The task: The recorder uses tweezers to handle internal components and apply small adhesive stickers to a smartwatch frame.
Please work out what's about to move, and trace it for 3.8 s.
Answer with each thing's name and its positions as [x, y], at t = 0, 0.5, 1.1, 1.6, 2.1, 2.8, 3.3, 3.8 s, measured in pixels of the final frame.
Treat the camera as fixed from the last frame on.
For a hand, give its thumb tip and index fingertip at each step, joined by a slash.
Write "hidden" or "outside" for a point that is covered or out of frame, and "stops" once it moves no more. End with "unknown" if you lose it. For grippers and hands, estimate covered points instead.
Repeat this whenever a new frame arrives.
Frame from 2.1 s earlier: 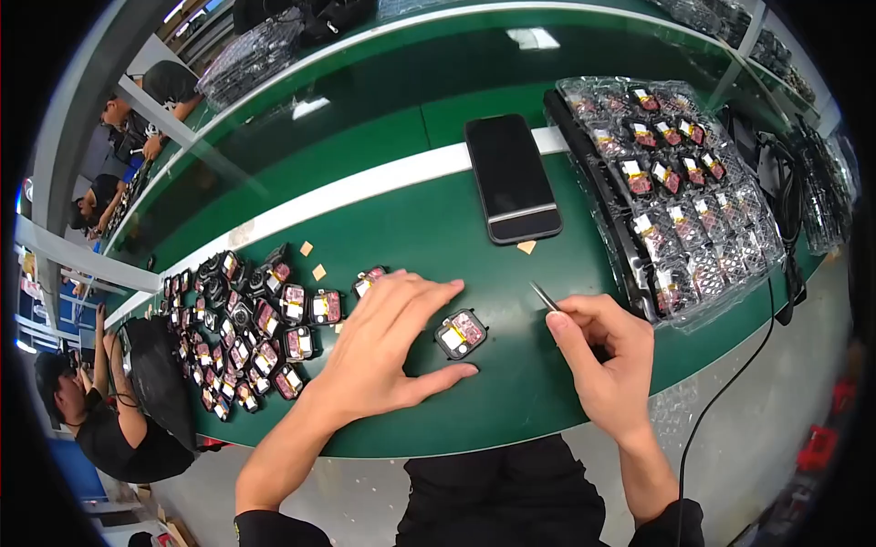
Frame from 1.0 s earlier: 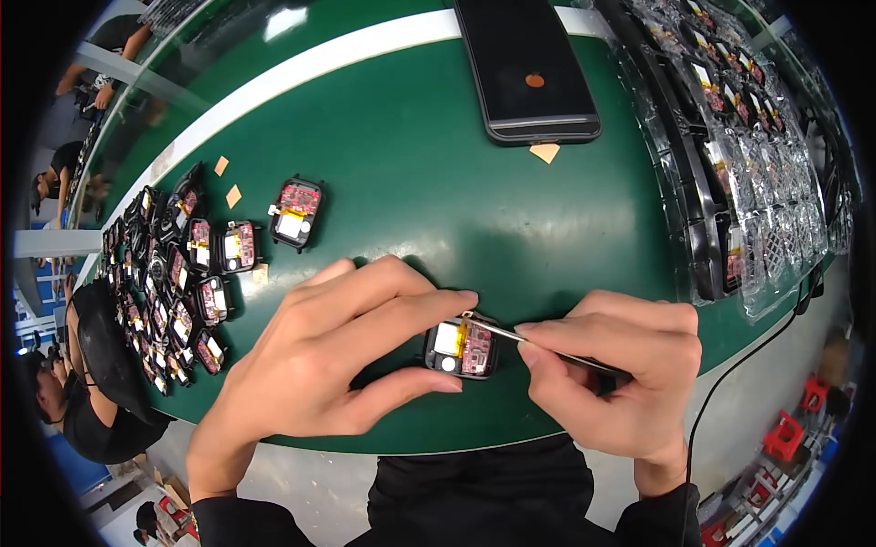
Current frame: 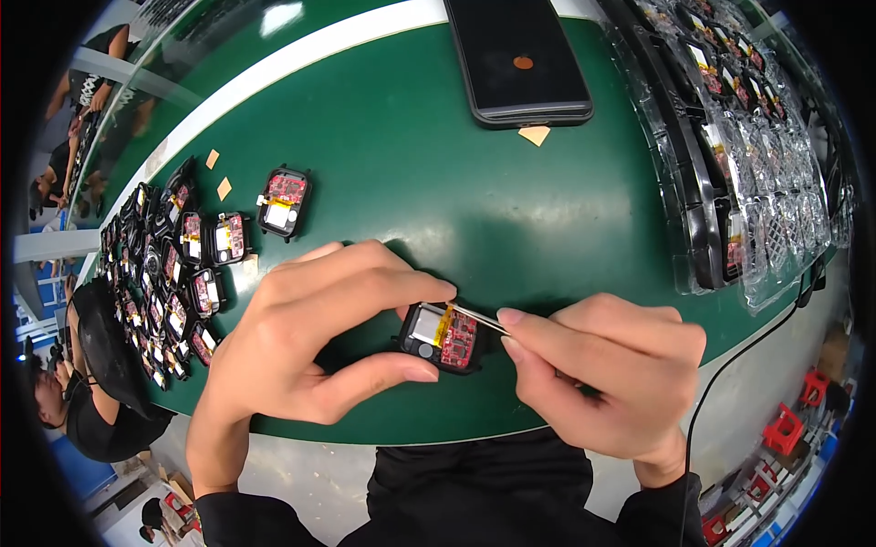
metal tweezers: [504, 330] [508, 335] [524, 342] [500, 330] [505, 339] [502, 341] [569, 331] [548, 306]
open smartwatch case: [442, 336] [437, 346] [438, 342] [442, 337] [433, 349] [432, 354] [442, 339] [413, 342]
left hand: [432, 389]/[432, 287] [425, 405]/[431, 297] [425, 398]/[431, 291] [432, 392]/[433, 290] [424, 410]/[427, 298] [427, 405]/[429, 317] [426, 384]/[440, 305] [419, 375]/[416, 295]
right hand: [522, 339]/[516, 315] [524, 345]/[517, 327] [530, 348]/[525, 326] [520, 339]/[513, 318] [524, 346]/[514, 327] [519, 354]/[513, 333] [555, 330]/[554, 308] [523, 304]/[524, 277]

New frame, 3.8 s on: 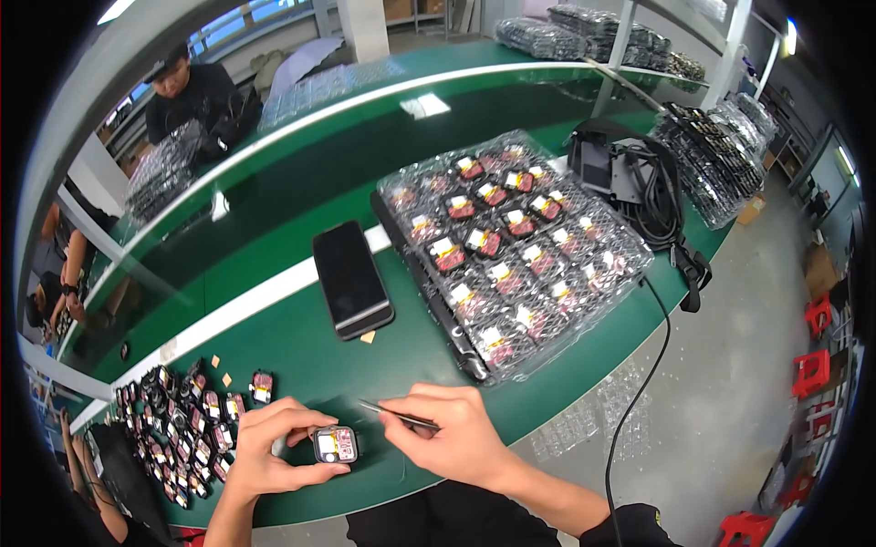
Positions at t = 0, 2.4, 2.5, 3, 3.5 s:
metal tweezers: [400, 416] [404, 382] [404, 381] [413, 401] [407, 409]
open smartwatch case: [261, 386] [261, 386] [261, 386] [261, 386] [334, 420]
left hand: [344, 463]/[330, 420] outside outside [287, 400]/[248, 376] [339, 446]/[328, 399]
right hand: [386, 417]/[380, 403] [409, 388]/[407, 377] [412, 387]/[409, 376] [410, 403]/[409, 388] [401, 410]/[396, 395]

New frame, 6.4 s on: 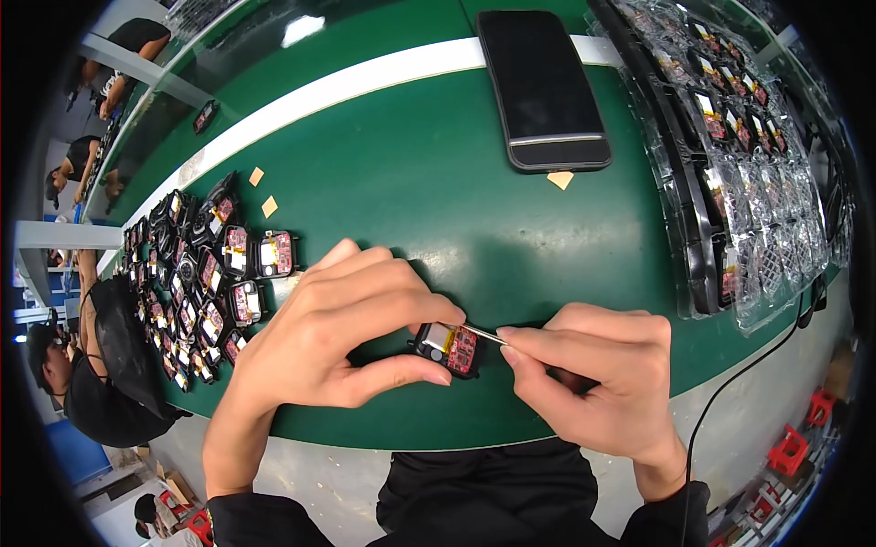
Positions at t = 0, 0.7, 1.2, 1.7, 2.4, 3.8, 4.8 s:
metal tweezers: [509, 345] [536, 323] [548, 299] [524, 296] [513, 275] [560, 324] [521, 319]
open smartwatch case: [448, 347] [426, 325] [739, 77] [667, 39] hidden hidden hidden
open smartwatch case: [204, 116] [204, 116] [204, 116] [204, 116] hidden [479, 316] [466, 319]
left hand: [438, 389]/[444, 319] [427, 361]/[437, 299] [753, 115]/[741, 60] [681, 19]/outside [299, 93]/[292, 74] [463, 361]/[483, 280] [461, 352]/[462, 281]
right hand: [518, 349]/[502, 334] [522, 327]/[522, 304] [532, 299]/[529, 283] [512, 295]/[514, 271] [527, 296]/[532, 276] [554, 324]/[553, 304] [533, 328]/[530, 295]

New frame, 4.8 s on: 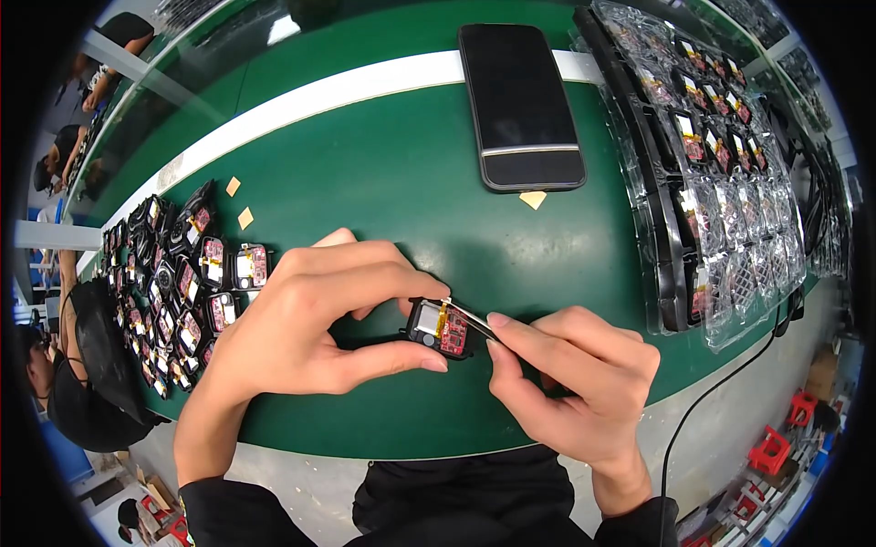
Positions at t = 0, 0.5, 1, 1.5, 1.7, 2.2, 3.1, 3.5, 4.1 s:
metal tweezers: [493, 335] [491, 341] [500, 349] [508, 354] [507, 354] [504, 351] [490, 345] [485, 347] [520, 365]
open smartwatch case: [439, 330] [428, 339] [430, 341] [430, 343] [428, 341] [429, 344] [429, 345] [428, 344] [457, 365]
left hand: [434, 367]/[436, 297] [407, 384]/[432, 305] [412, 383]/[436, 306] [411, 385]/[431, 320] [414, 384]/[431, 317] [417, 384]/[431, 316] [420, 384]/[432, 316] [418, 381]/[430, 314] [413, 358]/[430, 304]
right hand: [505, 344]/[502, 313] [502, 350]/[494, 328] [503, 352]/[496, 331] [500, 354]/[492, 332] [501, 353]/[495, 333] [500, 353]/[494, 334] [501, 356]/[494, 334] [497, 351]/[484, 335] [507, 361]/[511, 339]

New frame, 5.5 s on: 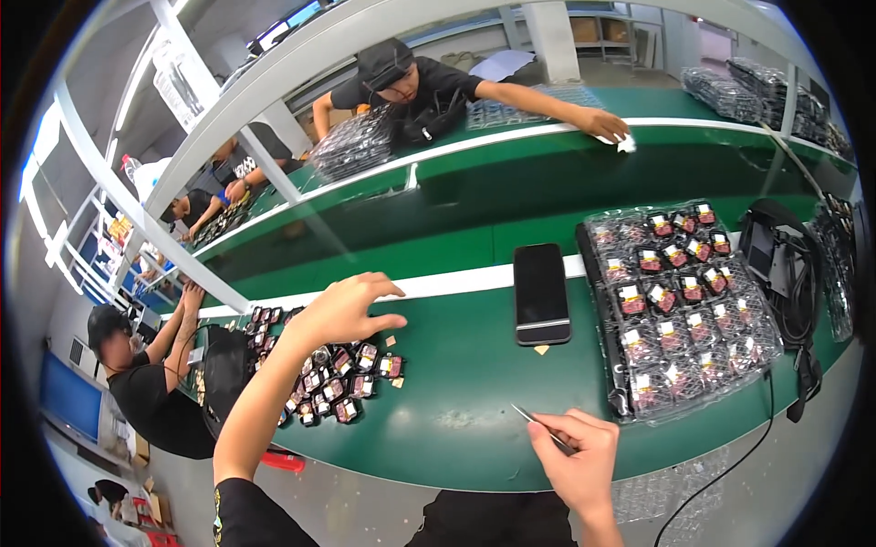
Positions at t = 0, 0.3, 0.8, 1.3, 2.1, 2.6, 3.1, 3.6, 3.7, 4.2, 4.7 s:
metal tweezers: [543, 428] [543, 431] [554, 427] [549, 427] [524, 438] [514, 436] [513, 438] [513, 441] [512, 442] [538, 431] [532, 426]
open smartwatch case: [391, 365] [389, 365] [483, 411] [491, 429] [484, 432] [484, 431] [477, 435] [478, 438] [478, 438] [481, 430] [497, 424]
left hand: [403, 322]/[400, 295] [392, 387]/[394, 348] [477, 431]/[496, 397] [475, 450]/[496, 409] [468, 461]/[489, 414] [472, 458]/[484, 413] [461, 461]/[479, 420] [464, 462]/[482, 423] [465, 462]/[482, 426] [466, 452]/[487, 412] [488, 439]/[508, 400]
right hand: [534, 426]/[537, 414] [534, 428]/[537, 416] [545, 426]/[549, 413] [546, 431]/[546, 416] [521, 442]/[518, 426] [522, 441]/[516, 425] [522, 446]/[515, 429] [519, 449]/[515, 432] [519, 449]/[514, 432] [530, 431]/[529, 417] [522, 422]/[522, 410]

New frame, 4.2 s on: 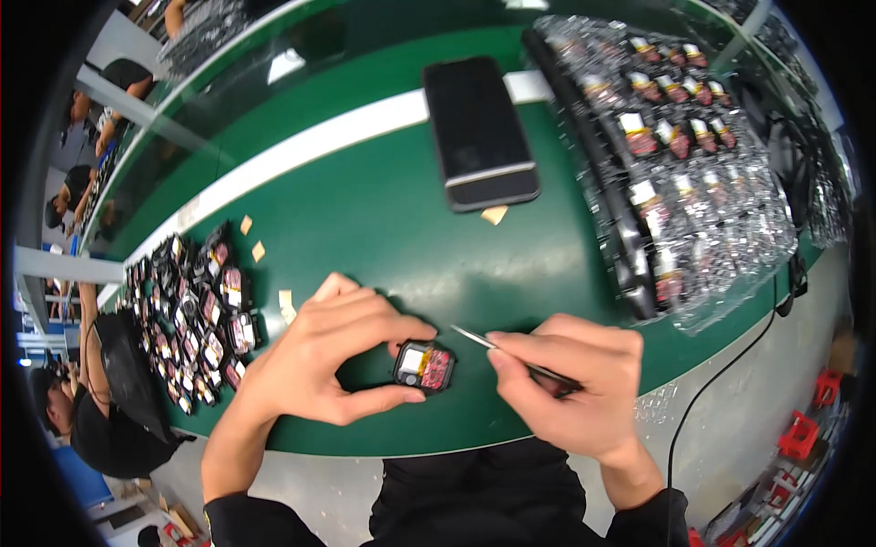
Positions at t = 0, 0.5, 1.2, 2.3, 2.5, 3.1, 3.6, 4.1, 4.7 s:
metal tweezers: [515, 357] [501, 347] [503, 330] [511, 337] [507, 336] [506, 347] [514, 344] [507, 357] [496, 360]
open smartwatch case: [424, 365] [445, 358] hidden hidden hidden hidden hidden hidden hidden
open smartwatch case: [219, 234] hidden hidden [233, 218] [230, 218] [400, 306] [433, 327] [435, 350] [432, 352]
left hand: [413, 398]/[425, 336] [440, 382]/[455, 316] [626, 94]/[650, 71] [255, 230]/[239, 211] [249, 227]/[237, 208] [400, 305]/[420, 273] [417, 358]/[430, 287] [428, 386]/[438, 320] [424, 388]/[431, 318]
right hand: [501, 357]/[496, 338] [485, 344]/[480, 326] [487, 330]/[484, 312] [496, 336]/[497, 318] [493, 334]/[493, 315] [488, 346]/[488, 326] [500, 344]/[497, 321] [501, 357]/[494, 343] [490, 361]/[482, 344]

